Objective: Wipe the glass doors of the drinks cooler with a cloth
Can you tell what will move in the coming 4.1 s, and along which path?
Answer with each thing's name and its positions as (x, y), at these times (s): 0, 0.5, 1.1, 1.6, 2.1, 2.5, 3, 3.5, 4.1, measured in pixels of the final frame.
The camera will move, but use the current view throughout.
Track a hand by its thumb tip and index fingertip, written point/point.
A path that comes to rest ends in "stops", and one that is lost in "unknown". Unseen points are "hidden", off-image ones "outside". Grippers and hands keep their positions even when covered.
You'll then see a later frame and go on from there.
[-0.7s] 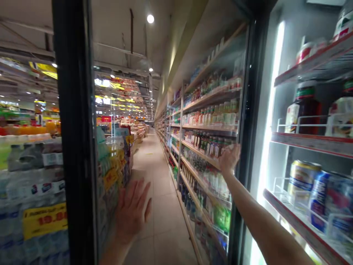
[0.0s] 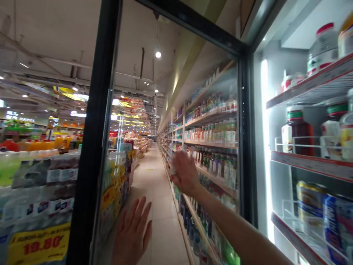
crumpled pale cloth: (178, 161) (145, 201) (147, 161) (207, 135) (179, 142) (181, 141) (211, 116) (188, 125) (159, 118)
black-framed glass cooler door: (172, 173) (175, 176) (173, 179) (176, 169) (175, 169) (176, 170) (176, 170) (175, 169) (178, 168)
left hand: (148, 221)/(152, 205) (125, 219)/(122, 202) (114, 208)/(108, 189) (146, 157)/(141, 138) (145, 160)/(141, 141) (144, 161)/(141, 141) (145, 162)/(142, 143) (146, 161)/(145, 141) (164, 143)/(169, 127)
right hand: (185, 168)/(183, 153) (149, 217)/(139, 203) (152, 177)/(145, 164) (203, 143)/(205, 131) (182, 150)/(177, 136) (184, 150)/(180, 135) (205, 124)/(208, 113) (188, 128)/(191, 114) (197, 149)/(198, 134)

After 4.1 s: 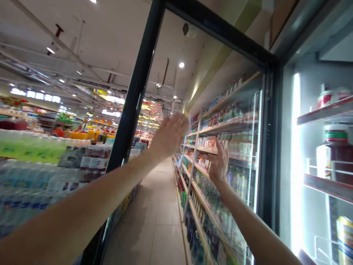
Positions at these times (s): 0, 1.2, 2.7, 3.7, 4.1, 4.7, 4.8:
crumpled pale cloth: (181, 123) (169, 135) (207, 145) (174, 177) (179, 193) (174, 144) (183, 153)
left hand: (184, 146)/(189, 132) (171, 155)/(178, 142) (206, 163)/(214, 157) (166, 181)/(177, 170) (169, 191)/(183, 182) (175, 169)/(184, 157) (180, 173)/(189, 162)
right hand: (214, 157)/(216, 142) (213, 159)/(214, 144) (228, 166)/(231, 150) (225, 166)/(227, 150) stops

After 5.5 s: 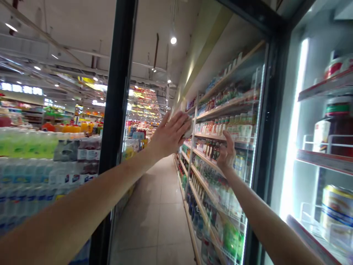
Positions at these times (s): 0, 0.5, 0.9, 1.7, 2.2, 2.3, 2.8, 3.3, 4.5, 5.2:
crumpled pale cloth: (184, 126) (181, 138) (195, 150) (231, 175) (189, 198) (201, 204) (217, 205) (218, 194) (219, 188) (228, 184)
black-framed glass cooler door: (186, 156) (185, 155) (184, 155) (181, 160) (180, 160) (181, 162) (183, 161) (183, 164) (186, 162) (179, 159)
left hand: (186, 148)/(194, 134) (175, 167)/(170, 140) (182, 161)/(176, 141) (178, 196)/(176, 179) (175, 196)/(174, 180) (169, 203)/(169, 187) (163, 214)/(163, 198) (163, 215)/(162, 199) (166, 202)/(165, 187) (165, 201)/(165, 188)
right hand: (224, 147)/(225, 133) (186, 150)/(184, 139) (205, 161)/(203, 151) (224, 185)/(225, 172) (202, 208)/(196, 195) (206, 214)/(199, 202) (206, 217)/(205, 201) (206, 209)/(209, 193) (208, 198)/(211, 184) (223, 193)/(222, 181)

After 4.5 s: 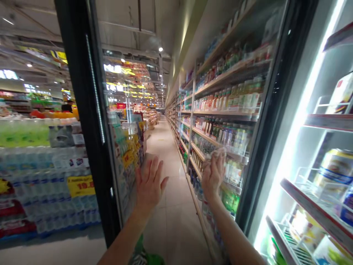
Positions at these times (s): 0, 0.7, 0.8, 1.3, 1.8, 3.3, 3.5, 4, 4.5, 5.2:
crumpled pale cloth: (217, 158) (227, 154) (243, 153) (227, 145) (204, 149) (200, 138) (209, 135) (221, 133) (188, 144) (232, 126)
black-framed glass cooler door: (182, 136) (175, 133) (178, 134) (183, 134) (180, 131) (181, 134) (181, 132) (181, 134) (176, 134) (175, 137)
left hand: (165, 175)/(161, 161) (163, 174)/(161, 162) (163, 174)/(162, 162) (164, 159)/(162, 143) (165, 157)/(162, 142) (165, 158)/(163, 143) (165, 158)/(163, 143) (165, 158)/(162, 143) (167, 159)/(163, 144) (169, 160)/(164, 142)
right hand: (206, 168)/(209, 155) (221, 163)/(220, 152) (230, 160)/(232, 149) (224, 154)/(224, 144) (212, 157)/(208, 147) (199, 150)/(200, 136) (197, 149)/(199, 135) (207, 145)/(211, 131) (195, 154)/(192, 141) (221, 137)/(224, 124)

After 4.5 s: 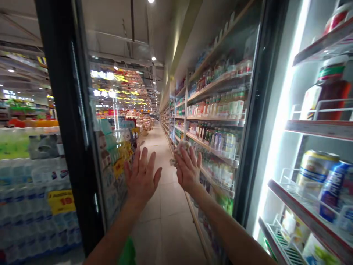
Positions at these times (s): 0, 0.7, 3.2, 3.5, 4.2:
crumpled pale cloth: (181, 152) (221, 134) hidden hidden outside
black-framed glass cooler door: (168, 144) (167, 145) hidden hidden outside
right hand: (188, 162)/(184, 149) (212, 144)/(215, 131) unknown

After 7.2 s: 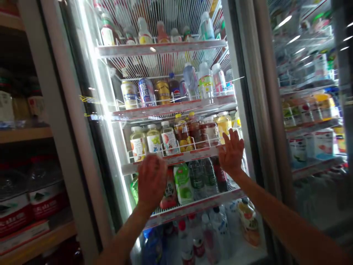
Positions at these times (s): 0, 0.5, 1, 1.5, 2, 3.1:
crumpled pale cloth: (154, 162) (185, 187) (169, 146) (177, 160) (130, 160) (174, 149)
left hand: (159, 178)/(162, 166) (175, 186)/(186, 176) (180, 166)/(184, 152) (170, 169)/(179, 158) (147, 171)/(146, 157) (157, 175)/(144, 158)
right hand: (220, 147)/(223, 132) (221, 147)/(222, 133) (212, 161)/(211, 146) (206, 165)/(206, 151) (206, 166)/(206, 151) (162, 167)/(161, 152)

